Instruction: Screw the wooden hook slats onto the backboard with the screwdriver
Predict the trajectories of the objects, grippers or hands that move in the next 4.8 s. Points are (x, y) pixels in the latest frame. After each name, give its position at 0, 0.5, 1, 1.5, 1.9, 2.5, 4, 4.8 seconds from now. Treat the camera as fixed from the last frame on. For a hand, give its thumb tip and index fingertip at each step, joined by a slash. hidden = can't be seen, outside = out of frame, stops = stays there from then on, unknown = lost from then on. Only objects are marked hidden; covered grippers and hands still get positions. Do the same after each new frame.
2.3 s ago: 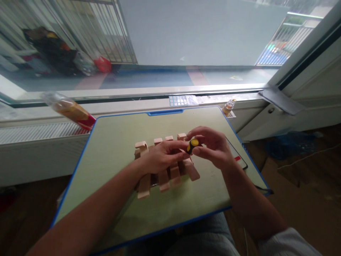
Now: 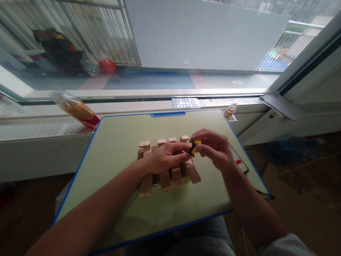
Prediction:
left hand: (194, 157)/(195, 159) (193, 155)/(196, 156) (193, 154)/(197, 150) (194, 157)/(196, 153) stops
right hand: (195, 149)/(193, 141) (196, 147)/(192, 136) (193, 151)/(195, 138) (189, 153)/(198, 141) (194, 146)/(195, 137) (193, 147)/(192, 139) (194, 149)/(195, 138) (196, 144)/(193, 138)

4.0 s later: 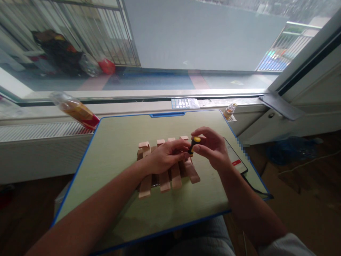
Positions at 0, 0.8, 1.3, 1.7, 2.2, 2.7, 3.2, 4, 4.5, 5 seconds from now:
right hand: (193, 149)/(194, 138) (195, 144)/(192, 138) (196, 144)/(192, 135) (193, 150)/(198, 138) (192, 152)/(197, 142) (192, 151)/(201, 144) (192, 151)/(201, 144) (198, 145)/(192, 136) (192, 151)/(201, 145) (193, 149)/(197, 144)

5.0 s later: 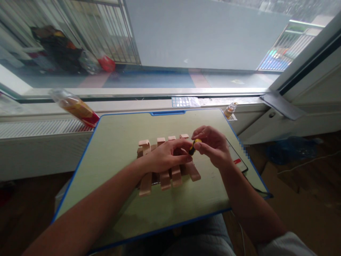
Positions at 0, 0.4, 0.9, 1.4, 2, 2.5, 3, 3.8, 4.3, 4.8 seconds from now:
right hand: (194, 147)/(197, 143) (198, 143)/(192, 139) (196, 146)/(196, 141) (194, 148)/(200, 142) (192, 151)/(198, 144) (196, 148)/(195, 144) (198, 147)/(193, 143) (193, 151)/(200, 144) (198, 148)/(195, 142) (197, 147)/(190, 141)

